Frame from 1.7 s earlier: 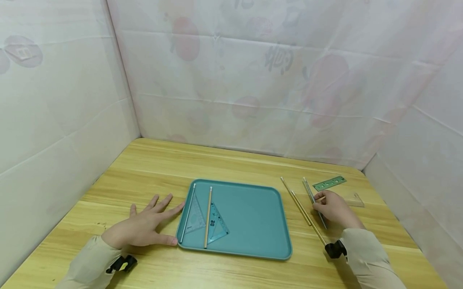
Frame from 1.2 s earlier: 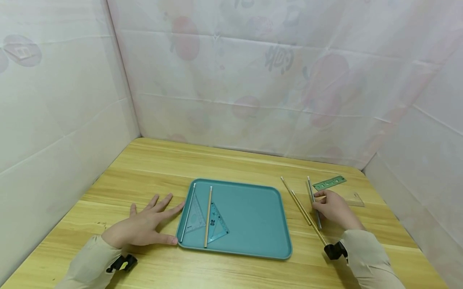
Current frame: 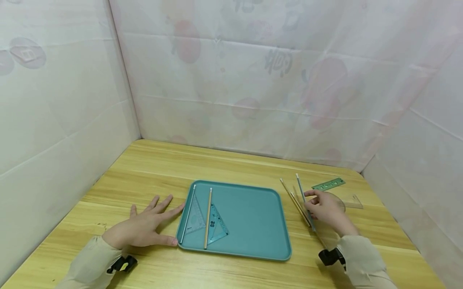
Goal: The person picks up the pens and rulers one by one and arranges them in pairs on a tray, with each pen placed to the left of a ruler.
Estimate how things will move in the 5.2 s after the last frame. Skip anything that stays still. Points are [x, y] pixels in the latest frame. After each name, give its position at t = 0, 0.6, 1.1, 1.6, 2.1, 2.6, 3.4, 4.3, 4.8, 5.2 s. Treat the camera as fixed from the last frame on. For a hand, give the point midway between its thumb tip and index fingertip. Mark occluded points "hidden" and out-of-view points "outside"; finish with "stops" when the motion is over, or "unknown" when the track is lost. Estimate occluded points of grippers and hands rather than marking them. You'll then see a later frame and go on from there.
teal pencil: [305, 202] [294, 202] [287, 202] [278, 205] [267, 208] [260, 211] [245, 215] [232, 219] stops
right hand: [312, 200] [301, 198] [294, 198] [285, 200] [274, 203] [265, 205] [251, 207] [237, 212] [233, 214] [232, 214]

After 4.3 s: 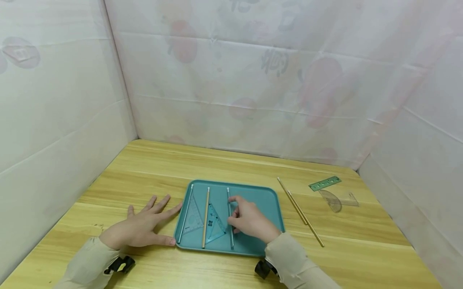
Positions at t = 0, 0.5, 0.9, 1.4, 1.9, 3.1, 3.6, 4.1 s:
right hand: [234, 211] [231, 213] [230, 213] [229, 213] [229, 213] [244, 208] [259, 204] unknown

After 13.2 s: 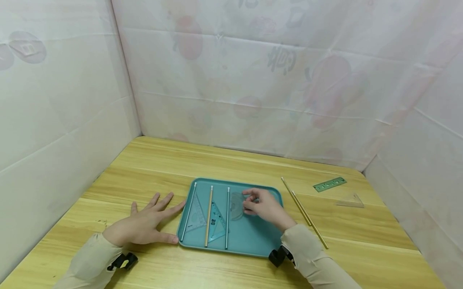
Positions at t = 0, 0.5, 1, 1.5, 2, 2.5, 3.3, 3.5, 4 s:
right hand: [249, 200] [248, 201] [249, 204] [250, 205] [249, 204] [253, 202] [277, 199] [282, 198] [297, 196]

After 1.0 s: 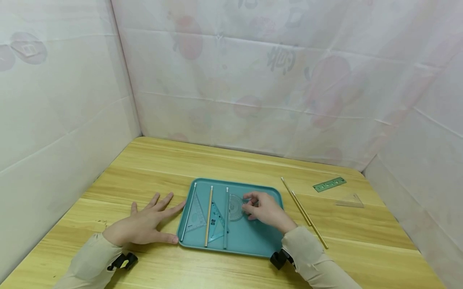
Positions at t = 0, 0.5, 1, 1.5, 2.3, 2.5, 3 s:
right hand: [249, 204] [249, 205] [249, 204] [253, 202] [277, 199] [282, 198] [297, 196]

